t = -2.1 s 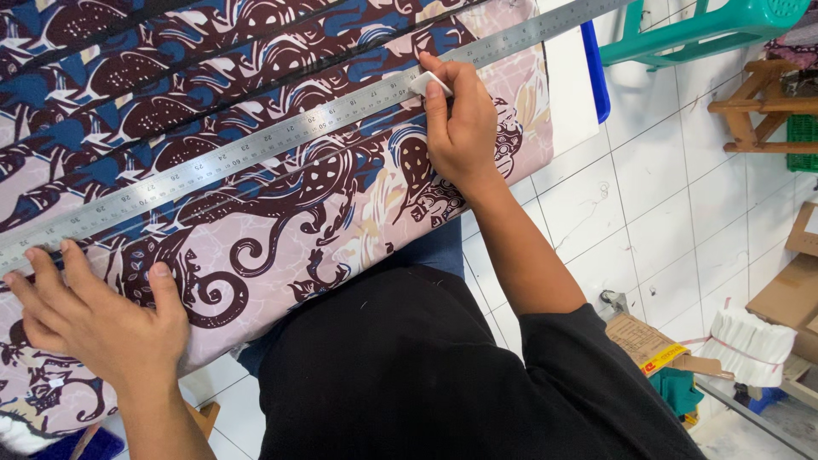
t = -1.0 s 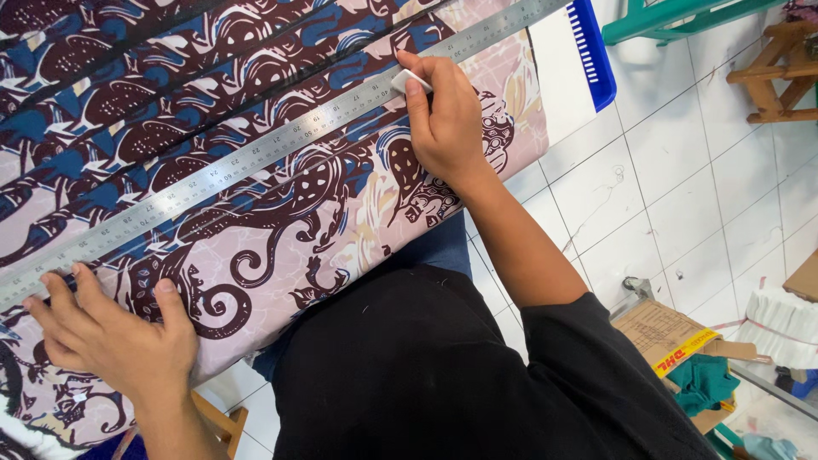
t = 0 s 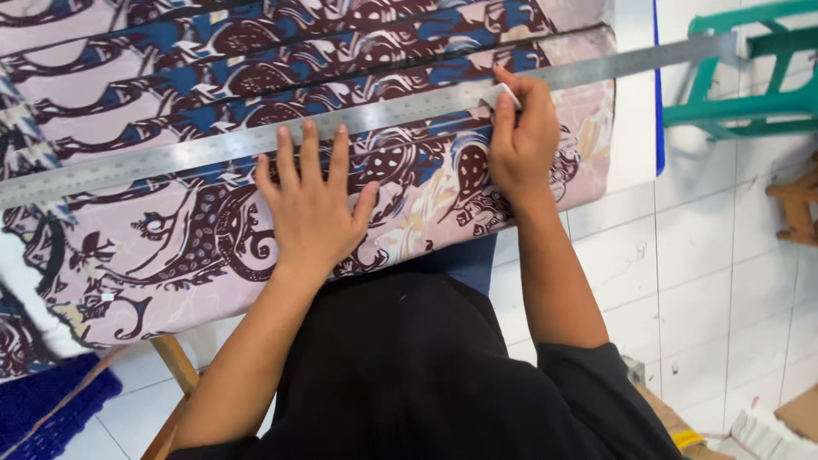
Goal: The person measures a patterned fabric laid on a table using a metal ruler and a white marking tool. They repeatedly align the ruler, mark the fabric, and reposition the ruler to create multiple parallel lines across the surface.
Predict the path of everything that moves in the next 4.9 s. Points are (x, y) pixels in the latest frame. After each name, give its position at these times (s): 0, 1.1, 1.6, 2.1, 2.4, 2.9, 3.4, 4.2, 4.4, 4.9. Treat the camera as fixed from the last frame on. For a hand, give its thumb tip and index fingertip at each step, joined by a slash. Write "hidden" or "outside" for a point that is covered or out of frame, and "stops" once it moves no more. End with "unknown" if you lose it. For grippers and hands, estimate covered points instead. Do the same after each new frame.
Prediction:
long metal ruler: (377, 116) (343, 123) (385, 115) (390, 119) (395, 121) (383, 119) (349, 125) (342, 129) (341, 128) (313, 139)
white tailor's chalk: (502, 95) (316, 110) (469, 80) (601, 57) (634, 57) (579, 55) (337, 110) (328, 110) (327, 110) (274, 132)
left hand: (373, 183)/(339, 126) (369, 184)/(335, 131) (379, 183)/(345, 139) (385, 186)/(350, 142) (386, 189)/(351, 149) (381, 186)/(334, 142) (369, 186)/(327, 137) (364, 195)/(321, 139) (364, 196)/(320, 139) (362, 198)/(293, 148)
right hand: (506, 90)/(509, 85) (344, 119)/(318, 110) (492, 89)/(474, 82) (614, 67)/(603, 61) (647, 65)/(640, 59) (590, 63)/(595, 47) (358, 115)/(341, 105) (345, 114)/(326, 110) (347, 115)/(326, 112) (296, 132)/(274, 129)

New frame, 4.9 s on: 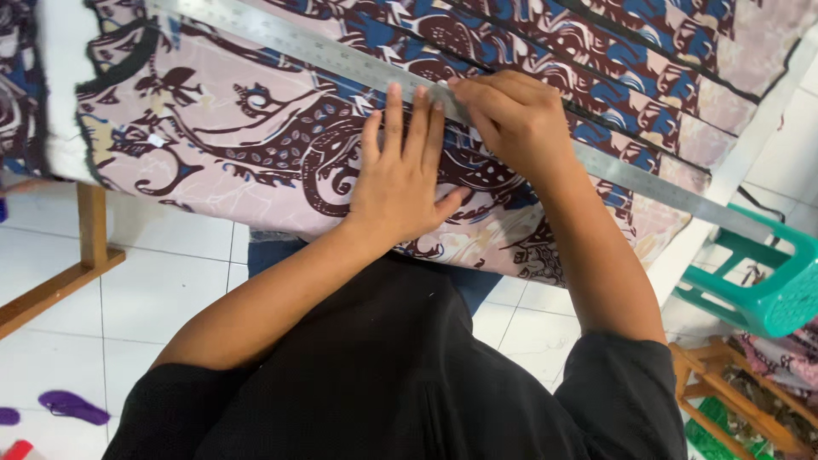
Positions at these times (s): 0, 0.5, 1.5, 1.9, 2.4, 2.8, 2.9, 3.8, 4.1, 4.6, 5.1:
long metal ruler: (467, 112) (455, 112) (486, 124) (493, 124) (497, 125) (490, 119) (489, 119) (399, 105) (396, 105) (443, 127) (522, 142)
white tailor's chalk: (454, 84) (441, 90) (491, 94) (492, 101) (475, 97) (442, 86) (440, 85) (245, 26) outside (528, 122) (664, 234)
left hand: (465, 190)/(443, 107) (446, 182)/(421, 99) (382, 161)/(334, 83) (382, 156)/(334, 80) (385, 156)/(340, 80) (383, 155)/(352, 81) (384, 155)/(353, 81) (366, 165)/(340, 102) (363, 163)/(339, 99) (368, 162)/(335, 87) (396, 161)/(368, 91)
right hand: (469, 98)/(460, 83) (457, 95)/(451, 89) (498, 100)/(507, 88) (499, 107)/(509, 94) (483, 101)/(488, 89) (455, 91)/(456, 80) (454, 91)/(454, 80) (262, 38)/(244, 16) (205, 1)/outside (535, 132)/(553, 102) (658, 234)/(685, 224)

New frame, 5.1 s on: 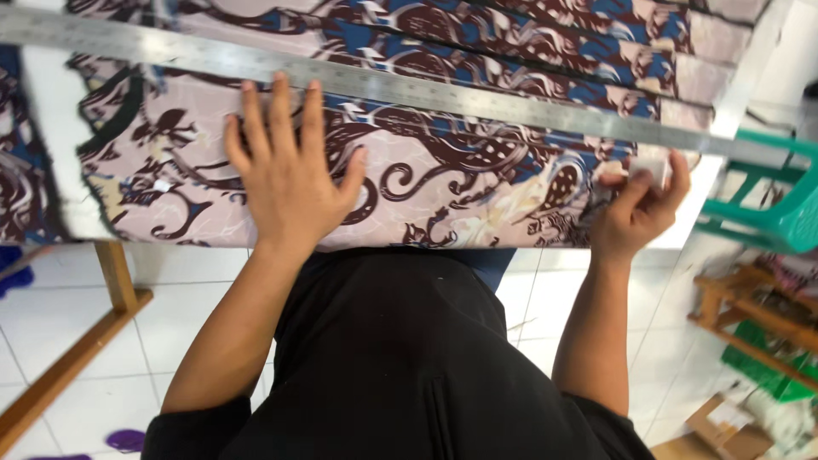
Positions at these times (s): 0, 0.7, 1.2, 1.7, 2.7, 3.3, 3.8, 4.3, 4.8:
long metal ruler: (479, 103) (520, 110) (517, 111) (523, 112) (482, 99) (459, 93) (459, 97) (466, 94) (469, 93)
white tailor's chalk: (648, 170) (632, 173) (622, 170) (623, 170) (615, 163) (612, 159) stops
left hand: (356, 149)/(309, 83) (361, 153)/(323, 86) (363, 153)/(326, 86) (365, 153)/(327, 82) (358, 140)/(305, 68) (326, 121)/(266, 55) unknown
right hand: (643, 171)/(668, 156) (629, 169)/(637, 162) (622, 166)/(628, 160) (622, 166)/(629, 157) (616, 157)/(622, 151) stops

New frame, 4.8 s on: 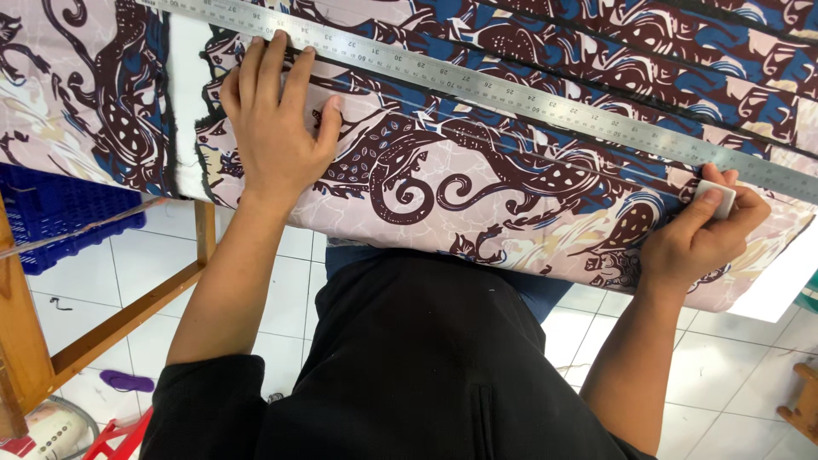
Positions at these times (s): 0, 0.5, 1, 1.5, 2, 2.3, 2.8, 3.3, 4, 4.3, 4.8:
long metal ruler: (543, 106) (549, 107) (554, 106) (578, 110) (610, 122) (614, 123) (608, 123) (607, 124) (572, 108) (567, 105) (565, 104)
white tailor's chalk: (714, 198) (717, 202) (719, 200) (733, 204) (732, 207) (732, 206) (734, 204) (735, 205) (723, 198) (725, 199) (717, 193)
left hand: (333, 99)/(308, 51) (330, 102)/(307, 45) (332, 100)/(309, 41) (342, 102)/(325, 48) (336, 109)/(329, 57) (340, 110)/(334, 58) (331, 113)/(326, 65) (325, 113)/(318, 66) (342, 96)/(321, 45) (378, 94)/(349, 35) (432, 122)/(410, 52)
right hand: (719, 194)/(723, 191) (722, 198)/(723, 194) (724, 196)/(725, 191) (737, 198)/(746, 189) (735, 201)/(746, 189) (736, 201)/(747, 192) (737, 199)/(748, 192) (738, 199)/(746, 189) (728, 189)/(735, 183) (730, 194)/(732, 187) (723, 184)/(728, 175)

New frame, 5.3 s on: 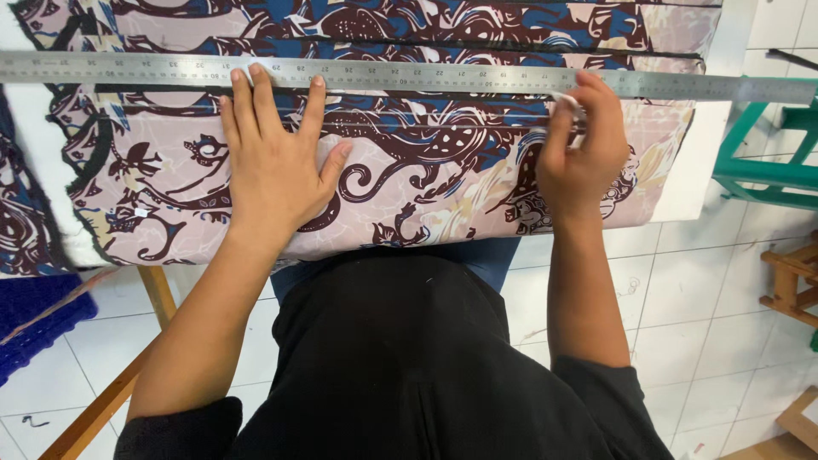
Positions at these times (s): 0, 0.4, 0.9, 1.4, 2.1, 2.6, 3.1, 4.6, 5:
long metal ruler: (435, 77) (431, 77) (408, 75) (360, 87) (356, 87) (417, 78) (462, 83) (462, 84) (451, 93)
white tailor's chalk: (566, 102) (425, 52) (387, 55) (178, 56) outside (268, 45) (407, 55) (791, 117) (614, 175)
left hand: (348, 141)/(317, 77) (344, 142)/(313, 78) (342, 143)/(307, 75) (318, 149)/(255, 93) (311, 152)/(258, 87) (334, 147)/(292, 76) (342, 150)/(313, 87) (329, 155)/(306, 93) (301, 107)/(285, 82)
right hand: (562, 99)/(568, 90) (442, 54)/(430, 38) (399, 56)/(385, 39) (194, 62)/(166, 41) outside (296, 60)/(260, 35) (440, 73)/(412, 52) (783, 122)/(800, 111) (611, 173)/(623, 170)

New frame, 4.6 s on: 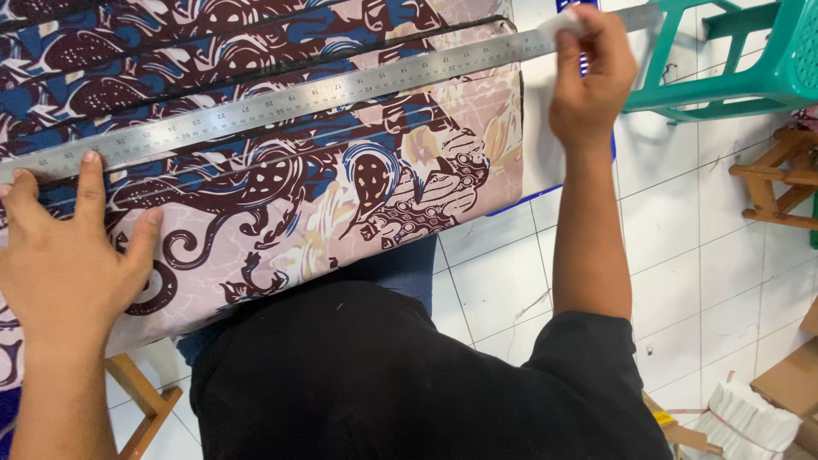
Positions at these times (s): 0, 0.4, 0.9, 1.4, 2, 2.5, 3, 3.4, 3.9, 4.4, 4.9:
long metal ruler: (262, 110) (250, 124) (251, 139) (239, 139) (189, 134) (169, 142) (157, 142) (158, 131) (221, 113) (218, 118) (221, 121)
white tailor's chalk: (560, 27) (395, 155) (381, 154) (387, 144) (343, 127) (356, 127) (365, 122) (363, 113) (381, 111) (382, 113) (372, 111)
left hand: (140, 230)/(77, 185) (84, 198)/(48, 184) (59, 223)/(74, 225) (53, 223)/(67, 222) (41, 196)/(25, 182) (36, 254)/outside (29, 247)/outside (29, 240)/outside (41, 241)/outside (50, 238)/outside (57, 237)/outside
right hand: (557, 34)/(563, 18) (395, 154)/(397, 148) (382, 155)/(383, 151) (385, 145)/(385, 137) (342, 127)/(347, 123) (351, 125)/(358, 108) (363, 119)/(368, 113) (362, 111)/(367, 103) (378, 112)/(380, 99) (376, 109)/(380, 96) (370, 108)/(375, 104)

